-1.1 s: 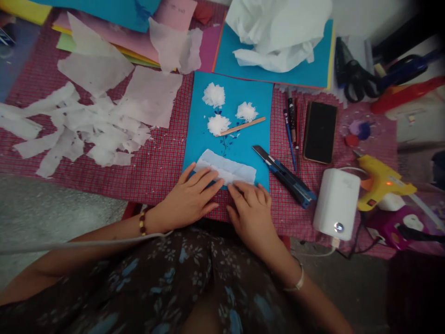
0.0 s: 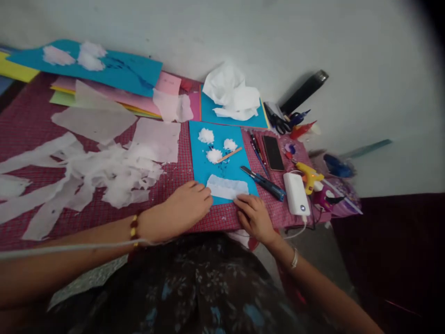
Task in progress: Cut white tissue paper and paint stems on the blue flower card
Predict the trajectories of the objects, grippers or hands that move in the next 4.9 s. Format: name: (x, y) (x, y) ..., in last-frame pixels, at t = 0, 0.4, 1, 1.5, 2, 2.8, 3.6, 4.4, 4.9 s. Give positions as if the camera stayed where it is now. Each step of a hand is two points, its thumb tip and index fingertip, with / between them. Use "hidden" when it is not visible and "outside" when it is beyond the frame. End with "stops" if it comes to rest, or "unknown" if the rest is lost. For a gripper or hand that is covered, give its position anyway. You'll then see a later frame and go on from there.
folded white tissue strip: (227, 188) (227, 188) (227, 188) (216, 190) (226, 187) (228, 189) (223, 186) (226, 190) (223, 194)
blue and black utility knife: (265, 184) (265, 184) (265, 184) (262, 180) (258, 181) (249, 191) (249, 193) (256, 204) (257, 201)
left hand: (220, 202)/(220, 202) (197, 209)/(206, 211) (221, 185)/(221, 179) (216, 179)/(220, 169) (241, 185)/(241, 182) (239, 187)/(238, 192) (240, 207)/(246, 190) (244, 197)/(245, 182) (239, 184)/(247, 173)
right hand: (254, 208)/(248, 199) (255, 208)/(248, 199) (255, 208)/(249, 199) (284, 189)/(284, 175) (283, 187)/(278, 176) (274, 190)/(265, 182) (275, 192)/(265, 185) (280, 205)/(272, 195) (279, 202)/(271, 192)

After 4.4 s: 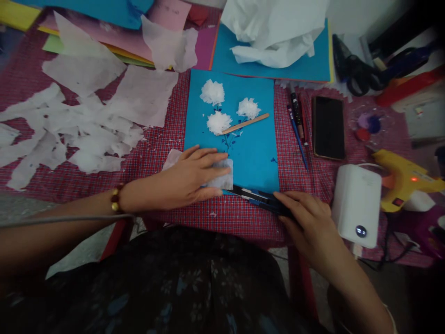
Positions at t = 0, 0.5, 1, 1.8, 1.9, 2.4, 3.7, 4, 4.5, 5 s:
folded white tissue strip: (220, 173) (218, 178) (216, 180) (216, 182) (209, 180) (210, 177) (208, 176) (210, 176) (206, 177) (206, 177)
blue and black utility knife: (264, 200) (267, 196) (262, 191) (255, 211) (256, 210) (263, 204) (261, 193) (261, 191) (259, 192) (253, 190)
left hand: (235, 188)/(246, 168) (238, 169)/(254, 155) (240, 168)/(254, 155) (240, 169)/(254, 152) (239, 162)/(254, 149) (221, 167)/(233, 150) (217, 156)/(232, 147) (218, 160)/(232, 148) (215, 161)/(222, 160) (209, 161)/(220, 170)
right hand: (298, 212)/(288, 194) (297, 207)/(287, 189) (284, 195)/(273, 181) (282, 219)/(273, 201) (283, 219)/(274, 200) (285, 213)/(276, 193) (279, 197)/(269, 181) (278, 195)/(267, 178) (277, 196)/(266, 181) (271, 194)/(260, 178)

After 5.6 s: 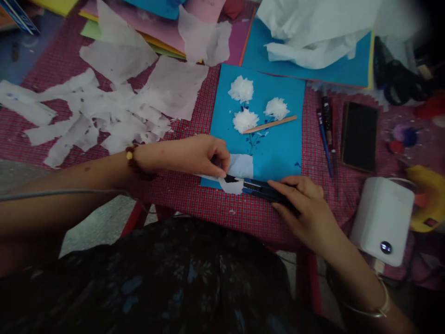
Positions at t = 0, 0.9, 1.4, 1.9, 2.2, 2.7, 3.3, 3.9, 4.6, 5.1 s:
folded white tissue strip: (230, 172) (224, 171) (222, 175) (223, 176) (221, 171) (228, 171) (243, 168) (238, 161) (238, 158) (240, 155)
blue and black utility knife: (264, 190) (266, 191) (267, 193) (263, 205) (262, 203) (276, 201) (290, 203) (280, 194) (280, 189) (280, 186)
left hand: (238, 174)/(237, 175) (257, 152)/(252, 146) (256, 171)/(277, 150) (255, 171)/(276, 152) (259, 152)/(263, 146) (260, 159)/(258, 166) (258, 152)/(261, 146) (220, 176)/(220, 178) (225, 168)/(226, 169) (231, 159)/(230, 161)
right hand: (291, 198)/(282, 182) (291, 199)/(281, 182) (292, 200)/(281, 182) (293, 216)/(284, 197) (293, 216)/(285, 197) (305, 215)/(299, 197) (316, 217)/(312, 197) (308, 207)/(303, 188) (306, 198)/(305, 179) (306, 196)/(305, 176)

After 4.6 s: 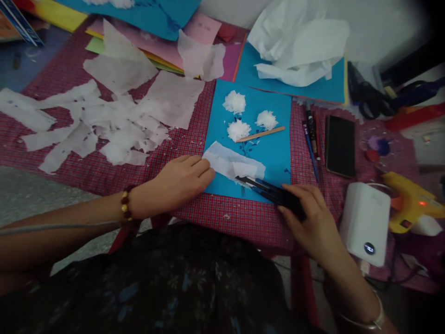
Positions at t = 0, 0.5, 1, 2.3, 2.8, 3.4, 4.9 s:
folded white tissue strip: (233, 164) (234, 162) (226, 177) (228, 182) (231, 185) (224, 185) (227, 186)
blue and black utility knife: (273, 194) (272, 191) (270, 197) (259, 197) (257, 207) (263, 210) (256, 212)
left hand: (221, 174)/(222, 175) (226, 165)/(225, 167) (221, 184)/(222, 179) (239, 178)/(247, 159) (247, 173)/(260, 159) (245, 178)/(259, 160) (240, 179)/(255, 165)
right hand: (297, 202)/(295, 184) (296, 201)/(294, 182) (293, 203)/(289, 186) (278, 201)/(273, 186) (277, 213)/(279, 203) (286, 218)/(290, 209) (277, 218)/(278, 207)

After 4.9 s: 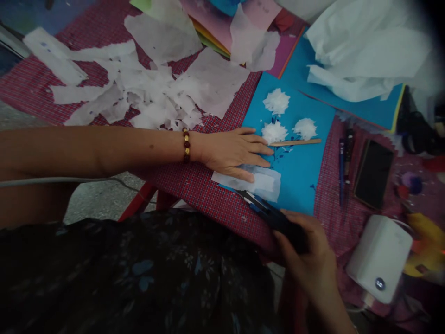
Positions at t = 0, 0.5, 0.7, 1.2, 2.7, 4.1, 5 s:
folded white tissue strip: (248, 184) (249, 180) (250, 178) (249, 184) (232, 198) (262, 163) (292, 140)
blue and black utility knife: (272, 216) (268, 207) (265, 203) (257, 208) (293, 196) hidden hidden
left hand: (267, 180)/(283, 168) (265, 183)/(284, 169) (264, 183)/(284, 168) (265, 181)/(284, 170) (83, 47)/(77, 60) (302, 156)/(284, 156) (292, 116)/(289, 120)
right hand: (293, 228)/(299, 217) (289, 213)/(291, 203) (285, 209)/(286, 198) (275, 215)/(274, 202) (316, 213)/(322, 200) (308, 162)/(297, 163) (351, 152)/(341, 154)

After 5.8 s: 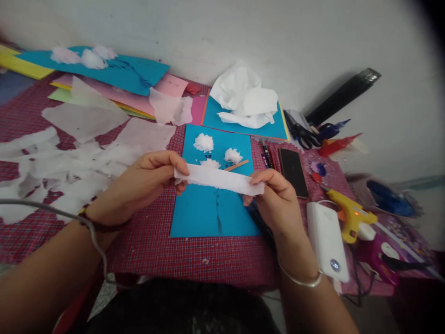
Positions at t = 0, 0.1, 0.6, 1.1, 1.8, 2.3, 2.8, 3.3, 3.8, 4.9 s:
folded white tissue strip: (219, 180) (218, 180) (217, 182) (214, 167) (198, 211) (199, 214) (195, 213) (211, 211) (212, 207) (213, 223)
blue and black utility knife: (257, 218) (257, 218) (257, 218) (257, 218) (257, 218) (257, 218) (257, 218) (265, 222) (267, 213) (255, 232)
left hand: (196, 172)/(195, 174) (195, 173)/(195, 174) (191, 172)/(194, 181) (204, 168)/(202, 163) (189, 207)/(193, 198) (188, 215)/(218, 216) (143, 228)/(173, 218) (222, 212)/(218, 207) (230, 211)/(222, 214) (224, 226)/(226, 230)
right hand: (269, 179)/(266, 183) (267, 179)/(266, 182) (266, 183)/(265, 185) (261, 180)/(264, 176) (241, 206)/(247, 213) (227, 235)/(223, 209) (231, 260)/(224, 228) (280, 236)/(284, 209) (283, 226)/(280, 202) (282, 239)/(271, 221)

